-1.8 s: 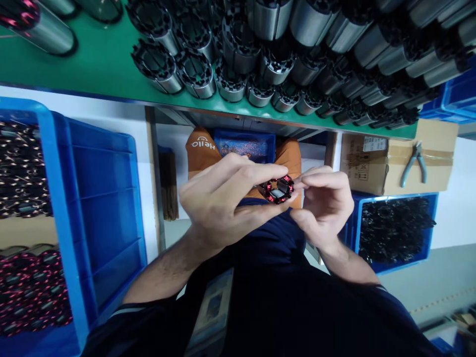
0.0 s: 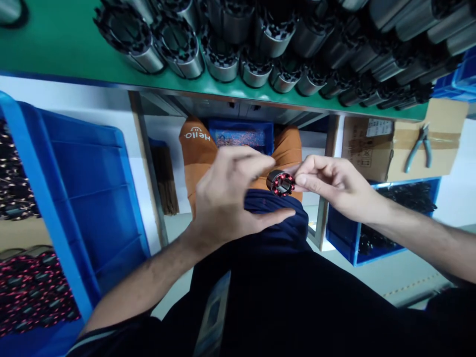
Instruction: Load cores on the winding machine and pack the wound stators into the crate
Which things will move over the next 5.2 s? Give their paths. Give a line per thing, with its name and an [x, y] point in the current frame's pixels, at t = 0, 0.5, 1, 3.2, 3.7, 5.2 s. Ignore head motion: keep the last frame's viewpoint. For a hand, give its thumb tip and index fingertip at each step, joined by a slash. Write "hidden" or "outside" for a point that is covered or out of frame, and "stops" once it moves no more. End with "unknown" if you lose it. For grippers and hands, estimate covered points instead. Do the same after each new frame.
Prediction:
red-wound stator: [280, 182] [290, 192] [295, 198] hidden outside outside
red-wound stator: [9, 10] [9, 10] [9, 10] [9, 10] [9, 10] [292, 168]
left hand: [298, 205]/[276, 157] [294, 198]/[307, 191] [299, 210]/[307, 195] [147, 54]/[137, 44] [207, 17]/outside [264, 174]/[279, 179]
right hand: [295, 193]/[299, 189] [324, 190]/[309, 183] [357, 199]/[341, 182] [303, 208]/[307, 212] [293, 219]/[293, 222] [292, 162]/[285, 142]

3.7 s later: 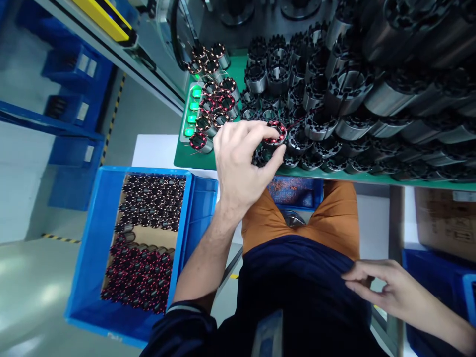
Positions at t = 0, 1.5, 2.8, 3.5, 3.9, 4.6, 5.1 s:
red-wound stator: [274, 133] [276, 143] stops
red-wound stator: [201, 143] [342, 225] [335, 237] [330, 247] [325, 246] [317, 231] [320, 238]
left hand: [284, 150]/[276, 138] [312, 241]/[324, 250] [323, 231]/[320, 239] [339, 281]/[334, 227] [330, 261]/[332, 245] [337, 252]/[326, 234] [338, 250]/[326, 237]
right hand: [344, 287]/[344, 290] [337, 233]/[331, 210] [329, 257]/[338, 199] [320, 268]/[324, 203] [335, 241]/[338, 240] [333, 250]/[339, 244] [335, 247]/[338, 239]

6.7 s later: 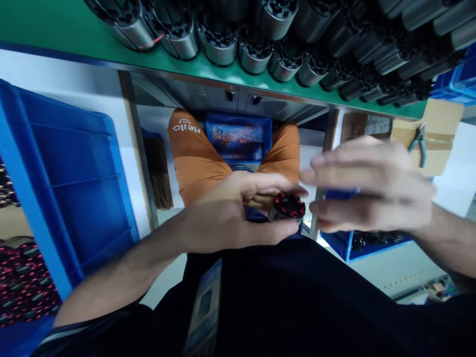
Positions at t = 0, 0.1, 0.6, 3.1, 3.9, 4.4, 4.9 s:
red-wound stator: [288, 208] [285, 192] [283, 195] outside outside stops
small copper-wound stator: hidden hidden hidden hidden hidden [290, 164] [300, 158]
left hand: [297, 219]/[308, 204] [288, 197]/[306, 193] [287, 205]/[298, 193] outside unknown
right hand: [308, 225]/[308, 197] [319, 197]/[308, 189] [305, 209]/[329, 212] [295, 211]/[287, 204] [269, 205]/[270, 203] [289, 161]/[277, 120] [308, 146]/[287, 122]

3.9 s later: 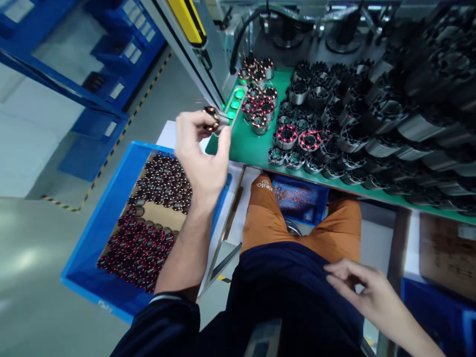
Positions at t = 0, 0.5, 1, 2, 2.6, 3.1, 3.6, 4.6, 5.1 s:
small copper-wound stator: [215, 119] [353, 246] [361, 244] [349, 258] [348, 257] [340, 259] [333, 250] [330, 244] [324, 248]
left hand: [234, 129]/[221, 127] [354, 275]/[347, 240] [334, 247]/[334, 250] [347, 254]/[344, 245] [349, 294]/[344, 234] [349, 280]/[361, 245] [350, 253]/[344, 241] [348, 251]/[344, 235] [349, 266]/[335, 239]
right hand: [324, 274]/[324, 273] [353, 245]/[344, 212] [368, 238]/[352, 214] [342, 266]/[343, 227] [350, 264]/[346, 221] [335, 272]/[336, 230] [357, 257]/[355, 239] [347, 252]/[350, 249] [334, 252]/[336, 245]

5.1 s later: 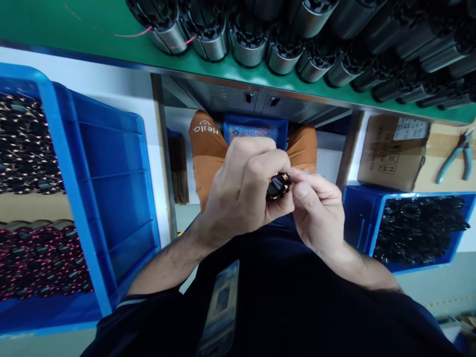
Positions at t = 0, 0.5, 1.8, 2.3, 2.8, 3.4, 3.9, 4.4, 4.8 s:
small copper-wound stator: [278, 184] [275, 183] [309, 200] [291, 192] [294, 195] [304, 197] [314, 202] [32, 7] outside
left hand: [309, 198]/[291, 169] [288, 185]/[298, 174] [317, 210]/[335, 210] [300, 207]/[309, 194] [297, 205]/[310, 192] [310, 200]/[321, 193] [311, 202]/[335, 213] [83, 45]/[84, 46] outside
right hand: [291, 187]/[293, 177] [289, 182]/[288, 177] [328, 229]/[318, 218] [331, 219]/[360, 213] unknown

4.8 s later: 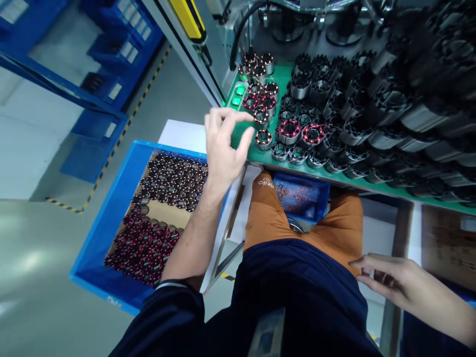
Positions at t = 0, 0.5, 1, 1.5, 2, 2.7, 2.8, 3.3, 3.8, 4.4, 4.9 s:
large copper-wound stator: [261, 118] [247, 91] [373, 238] [374, 230] [373, 218] [361, 221] [367, 226] [357, 237] [357, 242] [342, 241] [347, 235]
left hand: [256, 126]/[254, 119] [252, 106]/[253, 97] [367, 263]/[381, 237] [355, 235]/[351, 237] [357, 233]/[348, 220] [349, 217]/[348, 222] [335, 214]/[334, 220] [362, 231]/[343, 230] [378, 294]/[365, 225] [363, 256]/[359, 235] [383, 267]/[357, 227]
right hand: [353, 275]/[358, 285] [337, 277]/[333, 271] [378, 228]/[349, 214] [389, 227]/[356, 206] [371, 229]/[376, 203] [355, 233]/[366, 211] [373, 234]/[370, 212] [355, 250]/[360, 219] [353, 258]/[364, 217] [416, 231]/[404, 236] [361, 253]/[368, 246]

